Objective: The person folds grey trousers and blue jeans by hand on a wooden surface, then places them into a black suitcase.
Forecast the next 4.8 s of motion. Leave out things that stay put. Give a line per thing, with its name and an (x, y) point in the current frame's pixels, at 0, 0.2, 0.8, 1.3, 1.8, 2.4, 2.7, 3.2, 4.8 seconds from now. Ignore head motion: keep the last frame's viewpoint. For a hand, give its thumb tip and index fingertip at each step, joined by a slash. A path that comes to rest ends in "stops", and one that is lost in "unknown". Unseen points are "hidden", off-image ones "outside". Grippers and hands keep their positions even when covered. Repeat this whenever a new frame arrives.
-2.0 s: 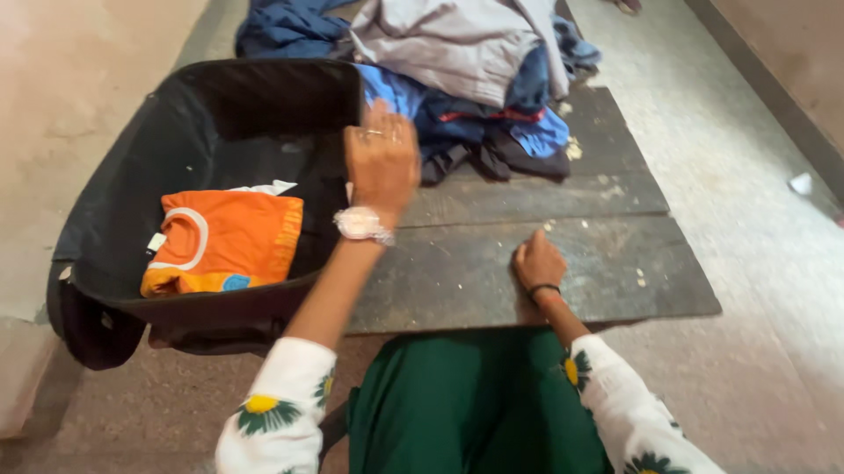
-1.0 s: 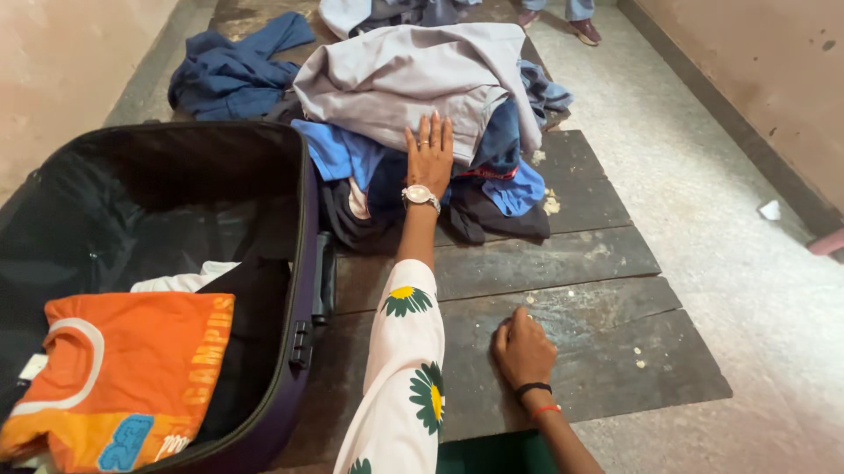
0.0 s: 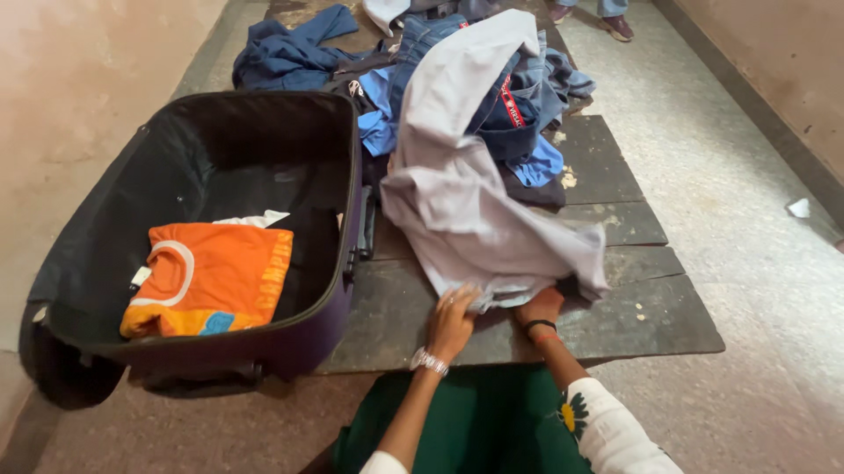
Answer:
light grey trousers: (462, 204) (454, 228) (461, 234) (457, 260) (453, 237) (484, 261) (515, 304) (505, 281) (578, 306)
left hand: (470, 306)/(479, 285) (451, 337)/(461, 317) (472, 338)/(466, 317) (397, 351)/(399, 345) (440, 316)/(417, 305) (441, 331)/(417, 313) (457, 335)/(432, 303) (469, 320)/(442, 295) (479, 396)/(479, 321)
right hand: (519, 284)/(532, 280) (524, 293)/(534, 288) (557, 322)/(565, 313) (561, 352)/(563, 338) (570, 156)/(575, 144) (513, 270)/(520, 268) (556, 350)/(569, 343) (511, 248)/(519, 239) (692, 256)/(718, 270)

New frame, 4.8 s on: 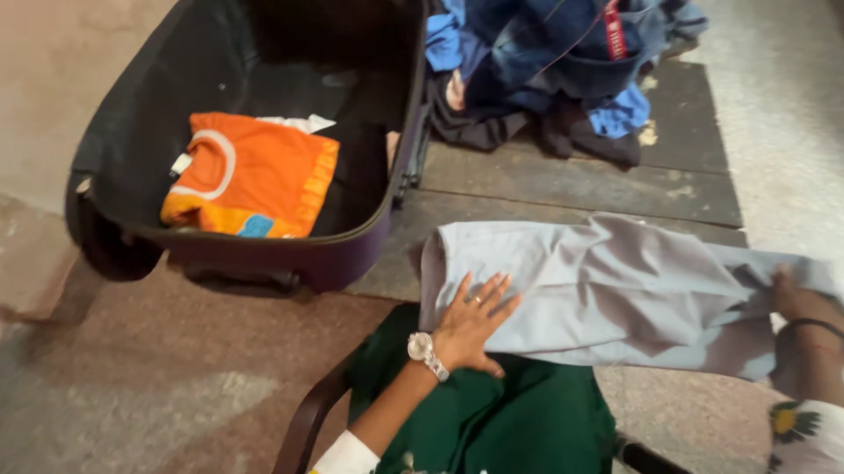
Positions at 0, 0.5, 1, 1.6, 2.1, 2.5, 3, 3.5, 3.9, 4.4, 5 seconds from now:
light grey trousers: (620, 290) (599, 282) (592, 241) (580, 243) (565, 238) (580, 243) (563, 240) (569, 243) (568, 226) (563, 252) (568, 238)
left hand: (500, 366)/(513, 291) (477, 306)/(484, 295) (489, 119)/(488, 77) (483, 194)/(466, 166) (496, 208)/(484, 178) (490, 234)/(476, 202) (490, 227)/(471, 199) stops

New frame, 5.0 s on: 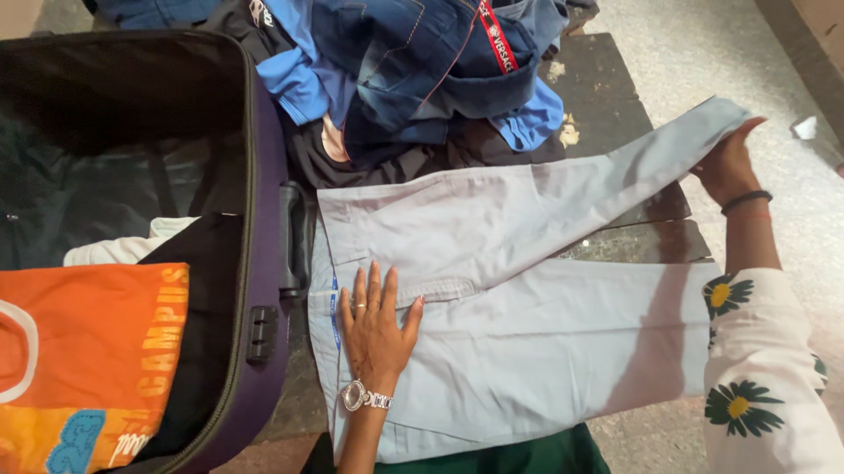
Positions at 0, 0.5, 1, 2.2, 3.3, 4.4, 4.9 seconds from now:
left hand: (420, 300)/(392, 268) (419, 301)/(390, 269) (418, 301)/(391, 269) (418, 297)/(388, 268) (418, 298)/(389, 267) (413, 304)/(390, 276) (397, 440)/(354, 440)
right hand: (744, 117)/(697, 116) (716, 94)/(722, 89) (698, 118)/(699, 129) (646, 169)/(650, 166) (598, 197)/(625, 179) (754, 336)/(717, 344) (770, 337)/(737, 321)

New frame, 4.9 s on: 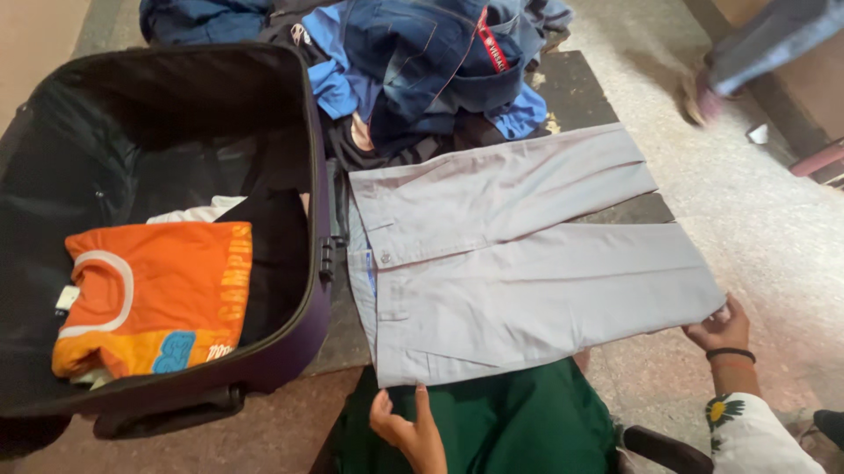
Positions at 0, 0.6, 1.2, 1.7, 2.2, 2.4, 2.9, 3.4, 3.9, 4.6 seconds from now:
light grey trousers: (514, 250) (523, 268) (530, 306) (533, 305) (528, 282) (532, 263) (521, 246) (507, 245) (498, 245) (497, 243)
left hand: (419, 385)/(382, 386) (408, 387)/(395, 382) (374, 434)/(357, 424) (367, 422)/(361, 413) (361, 327)/(353, 309) (363, 294)/(350, 281) (346, 276)/(338, 282) (342, 271)/(340, 275) (340, 272)/(339, 272) (393, 281)/(357, 265)
right hand: (730, 287)/(704, 280) (757, 294)/(746, 282) (798, 341)/(805, 327) (835, 333)/(829, 317) (841, 258)/(828, 247) (824, 223)/(819, 218) (743, 166)/(750, 166) (687, 169)/(703, 163) (679, 164)/(702, 166) (538, 220)/(540, 192)

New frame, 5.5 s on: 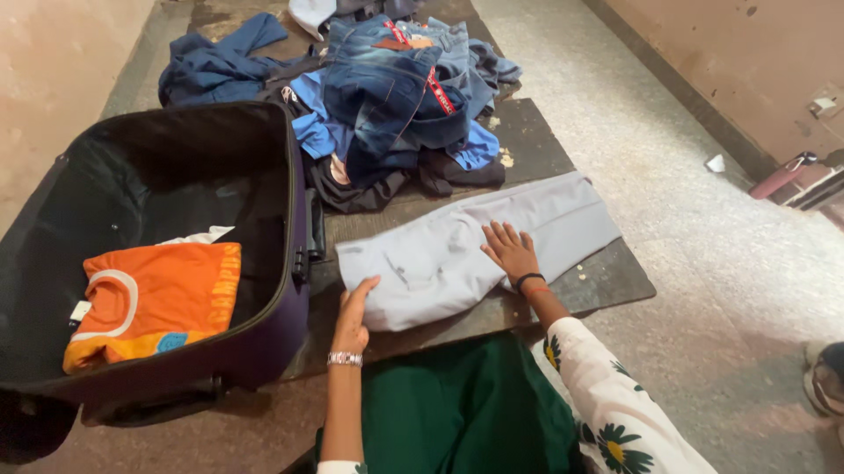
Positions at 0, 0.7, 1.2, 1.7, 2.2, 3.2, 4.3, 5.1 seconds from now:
light grey trousers: (475, 248) (401, 262) (384, 276) (383, 271) (389, 263) (550, 252) (535, 264) (477, 270)
left hand: (373, 279)/(367, 284) (243, 218)/(241, 223) (190, 248)/(193, 231) (184, 257)/(192, 244) (196, 246)/(193, 230) (442, 270)/(423, 245) (512, 301)/(495, 270) (497, 285)/(468, 254)
right hand: (485, 251)/(486, 228) (387, 284)/(396, 260) (460, 248)/(466, 227) (619, 200)/(650, 207) (631, 192)/(637, 198) (823, 82)/(830, 80) (748, 123)/(763, 115) (535, 202)/(540, 188)

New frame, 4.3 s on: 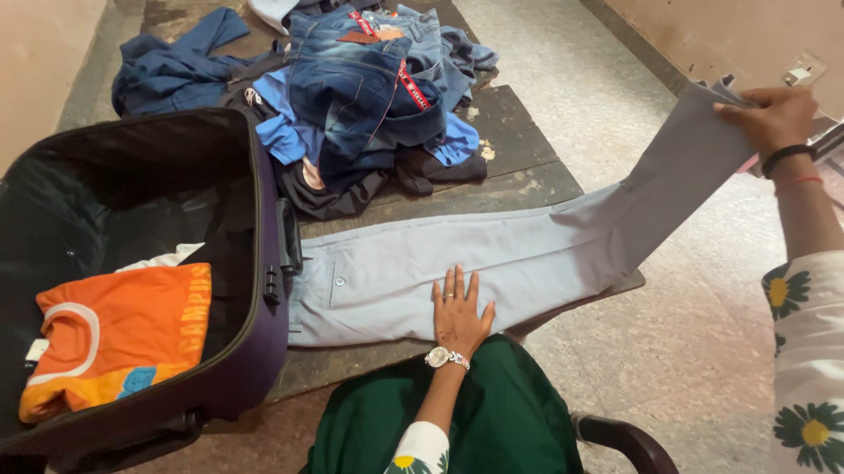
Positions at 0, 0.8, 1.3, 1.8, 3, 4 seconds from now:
light grey trousers: (514, 263) (456, 274) (452, 269) (448, 272) (445, 267) (477, 268)
left hand: (492, 303)/(474, 271) (476, 288)/(446, 257) (443, 266)/(443, 269) (443, 270)/(442, 270) (417, 266)/(418, 260) (470, 264)/(469, 261)
right hand: (723, 112)/(738, 103) (512, 201)/(516, 186) (448, 309)/(444, 287) (444, 338)/(441, 324) (538, 263)/(549, 254) (565, 252)/(575, 230)

